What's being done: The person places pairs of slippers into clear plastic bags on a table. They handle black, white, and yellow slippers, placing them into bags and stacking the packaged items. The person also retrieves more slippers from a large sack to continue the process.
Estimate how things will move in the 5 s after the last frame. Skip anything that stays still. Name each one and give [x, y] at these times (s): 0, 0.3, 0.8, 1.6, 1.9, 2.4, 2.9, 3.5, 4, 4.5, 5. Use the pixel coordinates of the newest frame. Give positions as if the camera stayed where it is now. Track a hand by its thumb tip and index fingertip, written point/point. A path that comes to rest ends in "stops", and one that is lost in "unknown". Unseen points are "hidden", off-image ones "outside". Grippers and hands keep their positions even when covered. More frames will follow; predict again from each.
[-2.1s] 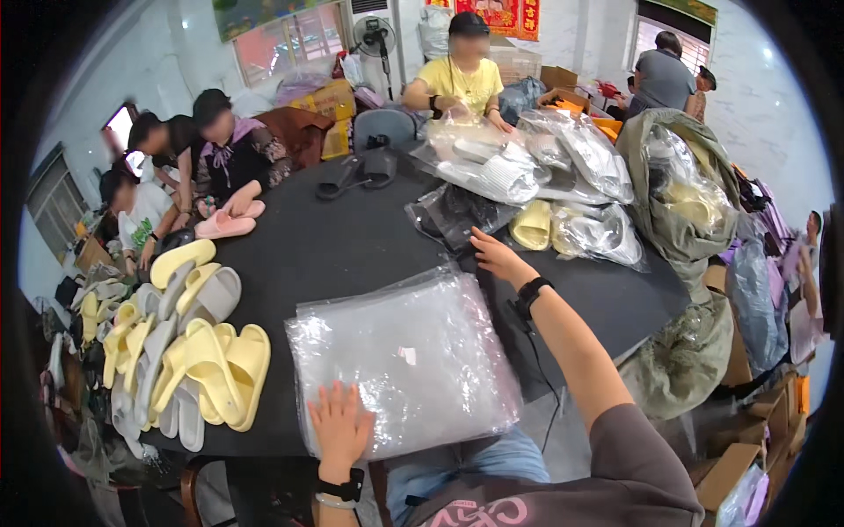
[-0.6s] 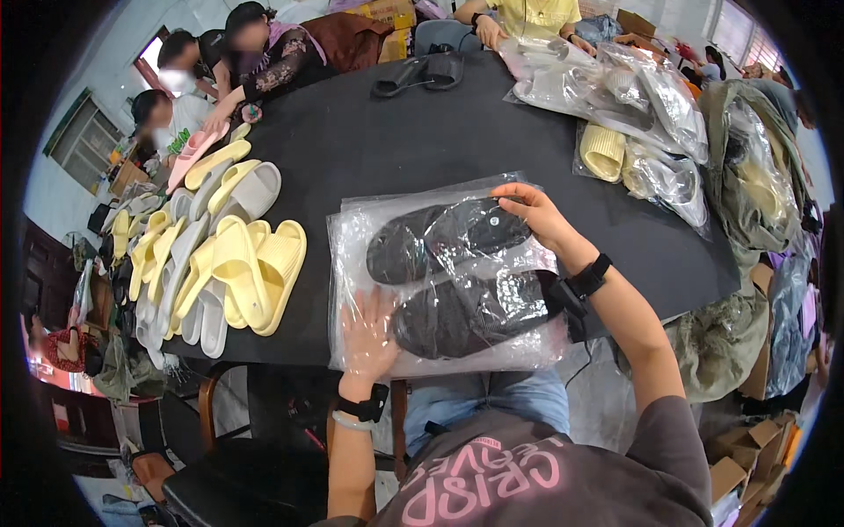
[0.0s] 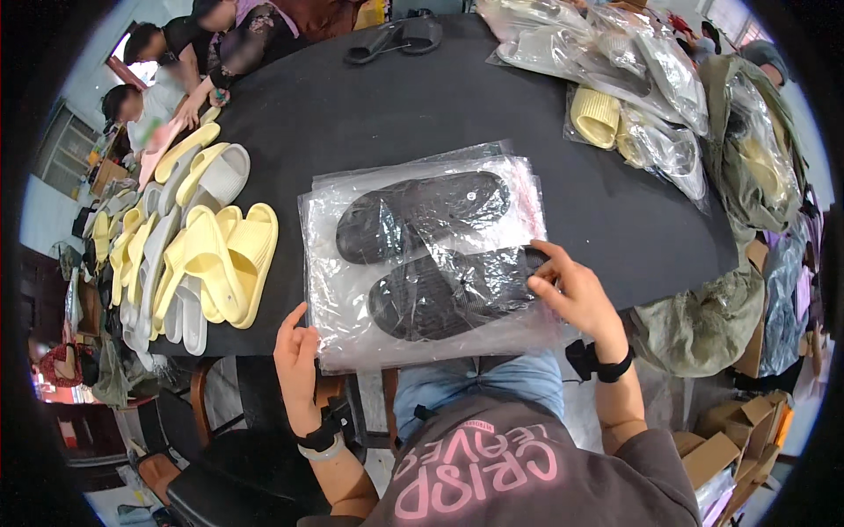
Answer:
pair of black slippers: [435, 257] [442, 256] [447, 262] [428, 256] [521, 249] [581, 215] [312, 106] [305, 117] stops
left hand: [308, 329]/[301, 307] [314, 337]/[306, 314] [295, 340]/[283, 317] [338, 293]/[329, 268] [339, 293]/[327, 267] [349, 293]/[331, 269] [355, 286]/[339, 264] [343, 288]/[327, 261] [326, 281]/[310, 235] [333, 253]/[318, 225] [405, 319]/[388, 278]
right hand: [532, 281]/[536, 246] [526, 299]/[534, 257] [571, 270]/[563, 257] [450, 277]/[439, 268] [549, 272]/[547, 267] [637, 262]/[633, 253] [306, 96]/[295, 73] [481, 335]/[478, 286] [483, 335]/[479, 287] [473, 340]/[470, 289] [493, 332]/[487, 278]

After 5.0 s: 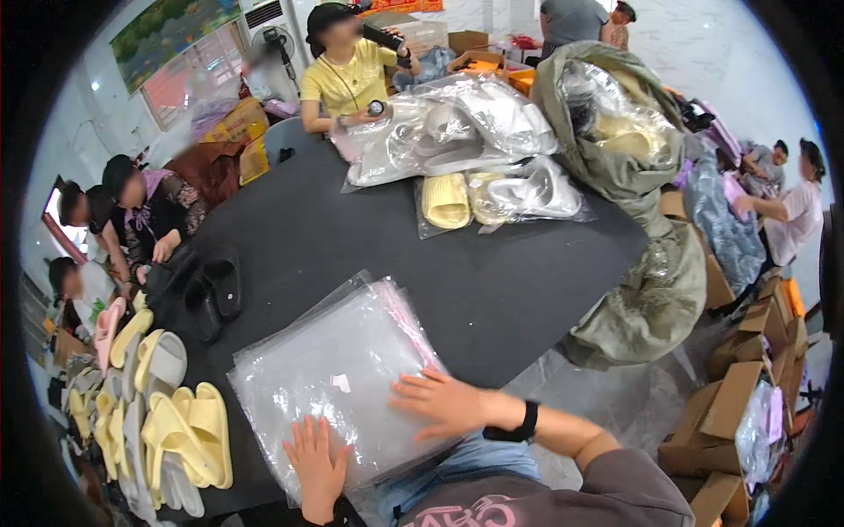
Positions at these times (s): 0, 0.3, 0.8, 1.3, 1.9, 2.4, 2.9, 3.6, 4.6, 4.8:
pair of white slippers: [527, 194] [524, 193] [524, 206] [416, 351] [329, 408] [318, 409] [328, 418] [307, 429] [493, 300] [424, 336]
clear plastic bag: [530, 196] [527, 195] [526, 207] [421, 352] [340, 399] [336, 402] [344, 408] [340, 417] [353, 399] [347, 400]
left hand: [347, 449]/[321, 421] [351, 446]/[324, 420] [350, 447]/[323, 421] [351, 445]/[328, 422] [313, 442]/[318, 429] [281, 455]/[257, 440] [296, 455]/[274, 437] [284, 455]/[280, 452] [272, 449]/[270, 450] [271, 447]/[269, 448]
right hand: [419, 436]/[395, 394] [522, 224]/[514, 199] [513, 223]/[521, 219] [416, 224]/[393, 213] [418, 369]/[409, 329] [429, 358]/[432, 329] [459, 382]/[447, 385] [343, 433]/[326, 427] [536, 304]/[525, 292] [504, 372]/[493, 347]

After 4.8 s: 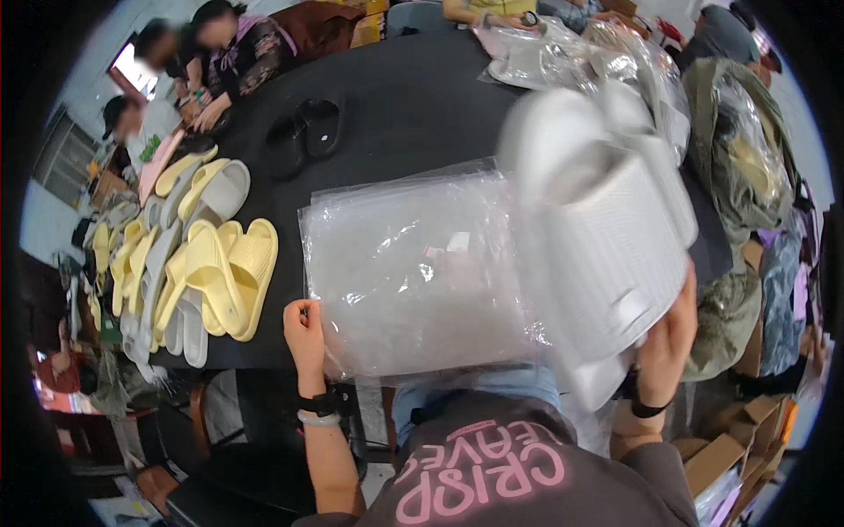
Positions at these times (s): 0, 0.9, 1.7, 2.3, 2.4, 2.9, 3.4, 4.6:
pair of white slippers: [600, 231] [439, 283] [416, 291] [214, 298] [183, 290] [132, 254] [138, 242] [138, 242]
left hand: [314, 306]/[312, 306] [359, 352]/[339, 318] [431, 323]/[417, 285] [203, 306]/[200, 298] [175, 293]/[170, 290] [148, 242]/[130, 226] [343, 344]/[331, 313] [317, 368]/[321, 384]
right hand: [638, 303]/[636, 275] [502, 309]/[512, 262] [502, 312]/[489, 283] [497, 320]/[483, 300] [498, 320]/[485, 299] [491, 321]/[482, 296] [480, 338]/[485, 289] [484, 327]/[489, 280]

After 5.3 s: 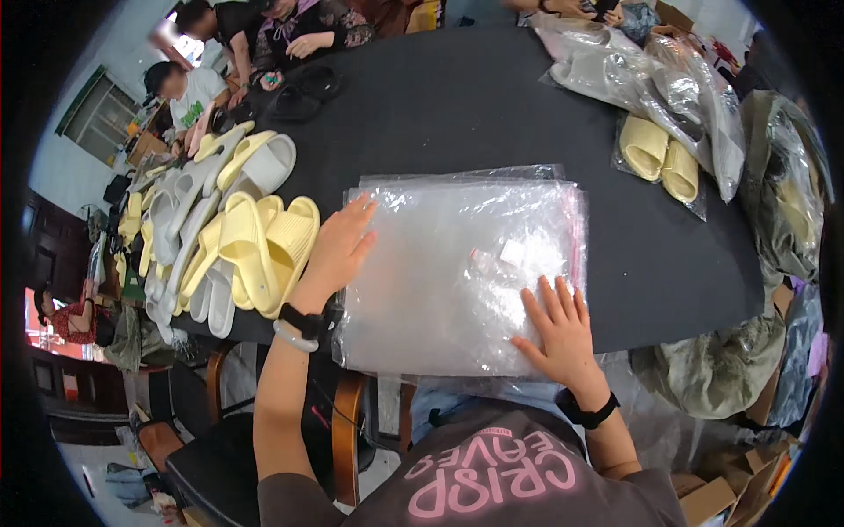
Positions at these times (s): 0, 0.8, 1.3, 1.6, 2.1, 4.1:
clear plastic bag: [659, 162] [659, 162] [659, 162] [659, 162] [659, 162] [512, 251]
left hand: [372, 238]/[369, 207] [435, 402]/[458, 345] [467, 382]/[470, 307] [454, 370]/[470, 314] [449, 372]/[470, 320] [483, 357]/[491, 330]
right hand: [517, 339]/[529, 292] [574, 314]/[592, 269] [569, 344]/[582, 281] [564, 321]/[575, 277] [593, 209]/[596, 180] [445, 353]/[415, 310]

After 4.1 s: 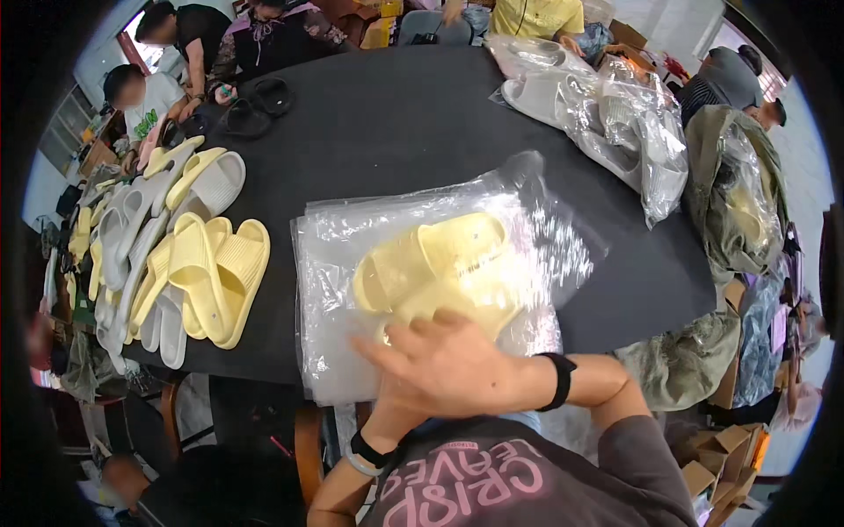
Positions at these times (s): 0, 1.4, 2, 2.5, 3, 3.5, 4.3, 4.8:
pair of yellow slippers: [438, 279] [438, 279] [438, 279] [408, 297] [412, 294] [424, 293] [601, 247] [602, 247]
clear plastic bag: [462, 270] [421, 295] [425, 297] [439, 300] [438, 300] [434, 300] [462, 292] [454, 299]
left hand: [444, 377]/[449, 350] [456, 458]/[471, 415] [329, 363]/[305, 338] [309, 340]/[299, 313] [323, 351]/[305, 327] [310, 351]/[297, 331] [311, 360]/[304, 338] [324, 364]/[321, 337]
right hand: [411, 379]/[379, 339] [548, 294]/[551, 259] [549, 252]/[544, 218] [600, 230]/[598, 218] [475, 328]/[457, 318] [461, 319]/[437, 302] [618, 267]/[608, 250] [618, 267]/[604, 252]

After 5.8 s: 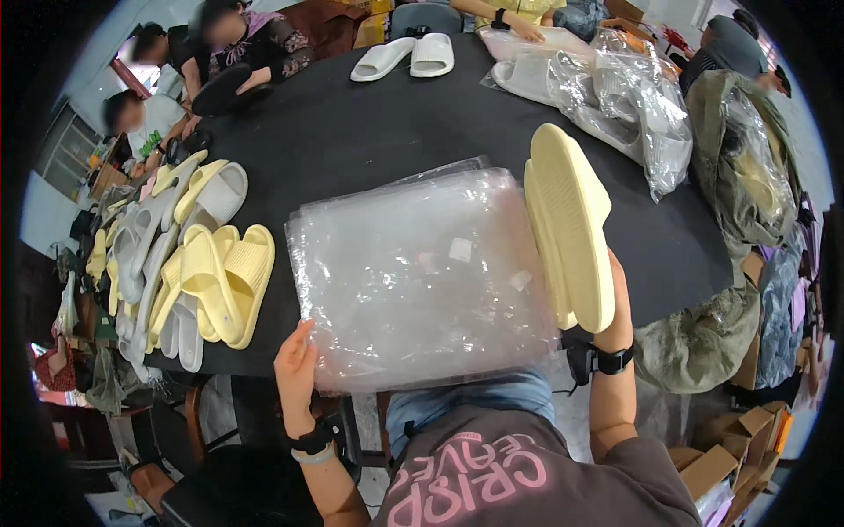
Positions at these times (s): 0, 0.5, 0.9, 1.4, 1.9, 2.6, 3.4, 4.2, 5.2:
pair of yellow slippers: [568, 227] [521, 246] [502, 280] [501, 281] [501, 274] [384, 273] [367, 266] [100, 239] [139, 188]
clear plastic bag: [422, 283] [402, 289] [410, 289] [406, 290] [418, 285] stops
left hand: [315, 350]/[311, 325] [313, 347]/[312, 324] [308, 357]/[300, 335] [324, 374]/[302, 352] [384, 335]/[356, 297] [362, 334]/[349, 308] [371, 275]/[359, 260] [110, 242]/[96, 231] [324, 325]/[302, 297]
right hand: [595, 243]/[574, 227] [557, 293]/[556, 269] [519, 300]/[508, 280] [519, 300]/[506, 278] [532, 292]/[517, 271] [463, 306]/[448, 263] [483, 324]/[478, 289] [486, 326]/[481, 293] [528, 274]/[535, 239]

